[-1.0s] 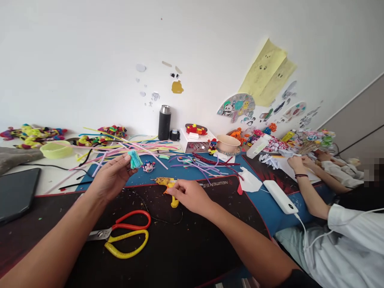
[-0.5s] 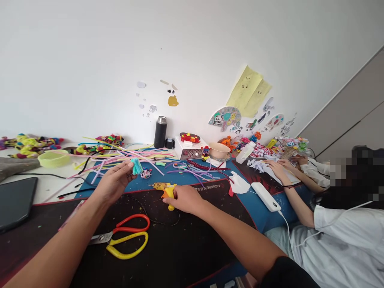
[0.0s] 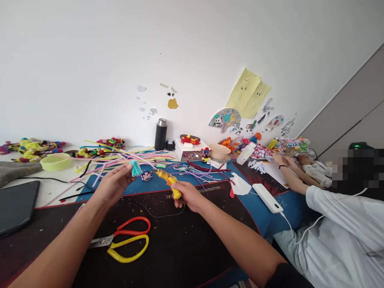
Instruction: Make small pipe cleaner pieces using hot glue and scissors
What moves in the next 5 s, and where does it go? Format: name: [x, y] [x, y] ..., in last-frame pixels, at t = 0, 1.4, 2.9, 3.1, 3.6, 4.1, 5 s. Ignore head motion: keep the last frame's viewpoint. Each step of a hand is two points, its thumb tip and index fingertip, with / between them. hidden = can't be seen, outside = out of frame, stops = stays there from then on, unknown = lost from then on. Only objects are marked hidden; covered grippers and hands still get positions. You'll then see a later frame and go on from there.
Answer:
yellow hot glue gun: [171, 182] [166, 165] [164, 168] stops
right hand: [169, 183]/[173, 191] [166, 165]/[158, 174] [161, 168]/[159, 180] [161, 169]/[160, 180] stops

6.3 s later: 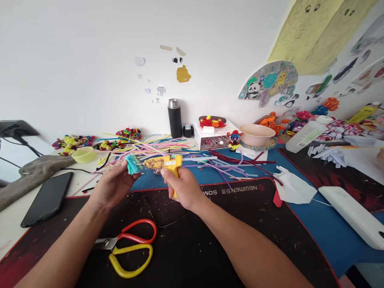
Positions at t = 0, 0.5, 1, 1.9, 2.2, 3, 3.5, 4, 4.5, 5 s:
left hand: [129, 160]/[132, 154] [132, 161]/[136, 156] [127, 160]/[129, 154] [131, 162]/[135, 159] [133, 163]/[133, 166] [128, 160]/[128, 155] [129, 161]/[130, 155] [132, 163]/[131, 163] [128, 161]/[129, 157] [126, 161]/[129, 155]

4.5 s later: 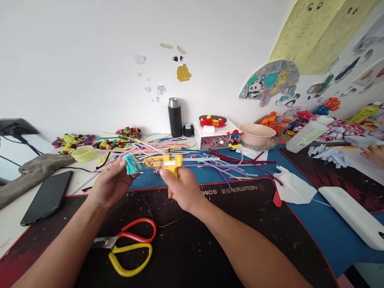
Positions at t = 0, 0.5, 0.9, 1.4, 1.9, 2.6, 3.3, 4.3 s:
yellow hot glue gun: [167, 165] [166, 166] [165, 166] [164, 167] [164, 167] [172, 182] [171, 191] [172, 197]
teal folded pipe cleaner piece: [132, 164] [130, 163] [128, 162] [128, 162] [127, 161] [124, 159] [123, 160] [129, 162]
left hand: [128, 160]/[129, 156] [126, 160]/[129, 155] [125, 159]/[126, 155] [124, 158]/[126, 154] [124, 157]/[125, 154] [119, 156]/[122, 156] [119, 158]/[119, 158] [122, 160]/[127, 157]
right hand: [159, 170]/[167, 186] [158, 171]/[166, 187] [157, 172]/[166, 188] [157, 173]/[166, 190] [156, 175]/[165, 190] [161, 184]/[165, 197] [159, 191]/[170, 206] [177, 156]/[179, 156]

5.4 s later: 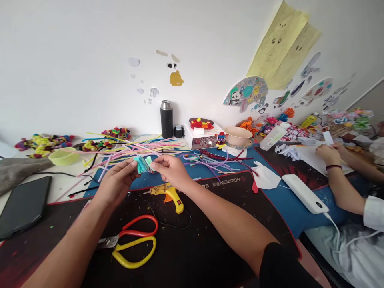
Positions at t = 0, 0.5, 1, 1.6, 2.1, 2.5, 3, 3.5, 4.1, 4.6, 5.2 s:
teal folded pipe cleaner piece: [140, 165] [152, 169] [153, 170] [153, 169] [150, 168] [150, 167] [152, 172] [148, 173] [149, 180] [154, 176] [154, 171]
small pastel green pipe cleaner piece: [149, 162] [155, 163] [152, 165] [153, 164] [153, 165] [151, 164] [154, 171] [153, 172] [153, 182] [156, 177] [156, 171]
left hand: [138, 162]/[138, 163] [151, 167]/[149, 165] [153, 169]/[150, 165] [153, 168]/[149, 165] [149, 166]/[148, 164] [151, 168]/[151, 162] [152, 165]/[154, 159] [150, 164]/[152, 162] [155, 168]/[156, 171] [157, 171]/[157, 166] [160, 167]/[154, 168]
right hand: [149, 165]/[154, 166] [155, 166]/[159, 168] [155, 169]/[159, 170] [155, 167]/[160, 170] [159, 160]/[161, 166] [154, 165]/[147, 173] [152, 166]/[158, 174] [158, 159]/[157, 167] [151, 173]/[157, 174] [153, 168]/[162, 169] [156, 165]/[163, 169]

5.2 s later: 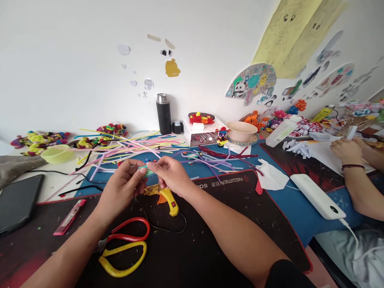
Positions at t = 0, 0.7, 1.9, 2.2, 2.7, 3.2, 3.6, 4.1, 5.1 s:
right hand: [145, 164]/[156, 169] [144, 165]/[153, 171] [152, 155]/[156, 170] [146, 162]/[147, 166] [147, 162]/[154, 170] [146, 163]/[155, 171] [144, 164]/[148, 165] [144, 166]/[151, 170] [146, 161]/[153, 169]

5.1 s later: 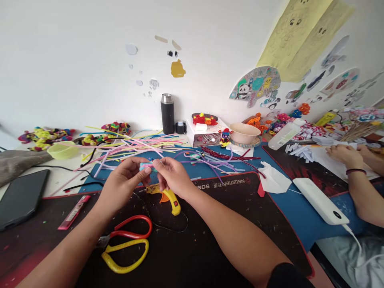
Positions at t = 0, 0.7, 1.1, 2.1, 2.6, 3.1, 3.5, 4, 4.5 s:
right hand: [150, 159]/[156, 168] [149, 163]/[154, 169] [160, 152]/[159, 166] [158, 154]/[159, 169] [151, 162]/[153, 165] [154, 158]/[153, 164] [151, 161]/[155, 165] [150, 162]/[152, 164] [154, 158]/[153, 164]

